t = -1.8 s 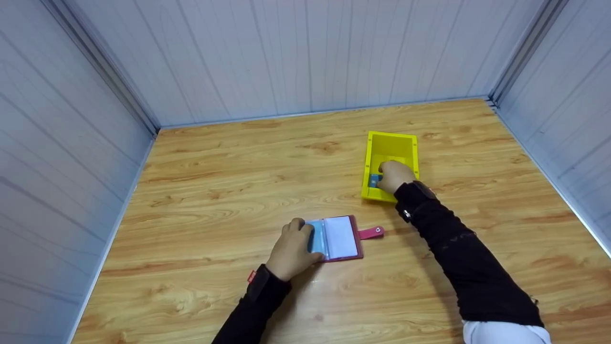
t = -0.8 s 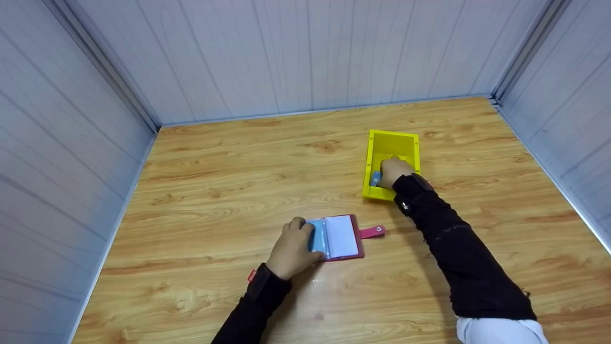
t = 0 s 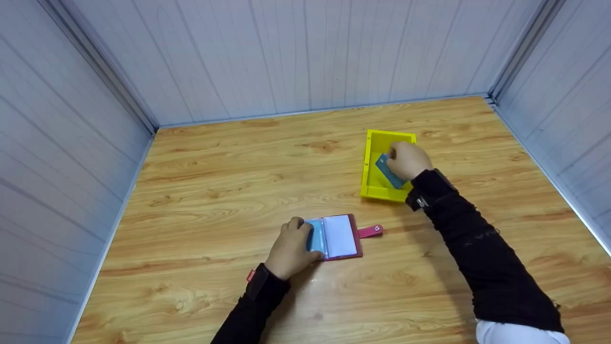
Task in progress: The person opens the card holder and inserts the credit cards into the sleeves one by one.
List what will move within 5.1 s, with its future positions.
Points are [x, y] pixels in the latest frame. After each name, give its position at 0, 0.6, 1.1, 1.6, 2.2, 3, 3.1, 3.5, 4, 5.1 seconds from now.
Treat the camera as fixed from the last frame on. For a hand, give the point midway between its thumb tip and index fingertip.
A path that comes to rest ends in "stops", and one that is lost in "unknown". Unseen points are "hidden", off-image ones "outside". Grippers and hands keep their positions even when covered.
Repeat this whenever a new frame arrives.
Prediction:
blue VIP credit card: [390, 171] [366, 181] [342, 220] [340, 228] [340, 229] [336, 227] [332, 225] [315, 223] [315, 227] [319, 236]
left hand: [315, 240] [315, 240] [316, 240] [315, 239] [323, 218] [322, 217] [318, 215] [302, 212] [302, 217] [306, 225]
right hand: [386, 159] [369, 169] [345, 207] [343, 215] [344, 218] [343, 215] [343, 214] [347, 220] stops

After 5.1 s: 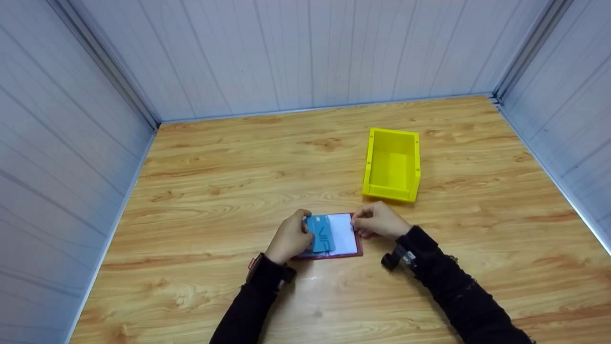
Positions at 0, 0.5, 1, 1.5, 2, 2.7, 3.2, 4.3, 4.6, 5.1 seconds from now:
blue VIP credit card: [320, 234] [324, 236] [329, 234] [334, 234] [338, 233] stops
left hand: [307, 222] [311, 223] [314, 223] [320, 222] [323, 219] [327, 222] [331, 243] [301, 220] [300, 216] [313, 211]

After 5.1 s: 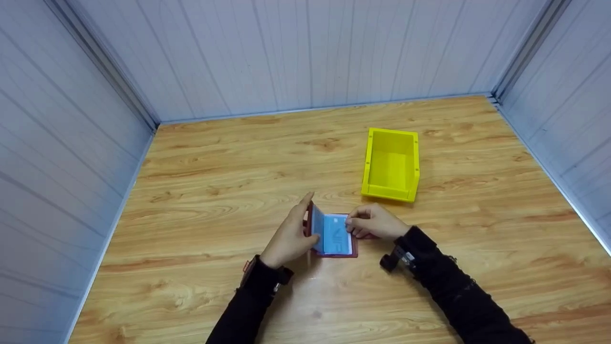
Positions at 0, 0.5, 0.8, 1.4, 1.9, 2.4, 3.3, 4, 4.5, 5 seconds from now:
left hand: [312, 212] [335, 223] [338, 230] [338, 234] [335, 236] stops
right hand: [344, 222] [344, 222] [345, 221] [347, 220] [351, 218] [357, 221] [348, 223] [336, 229] stops

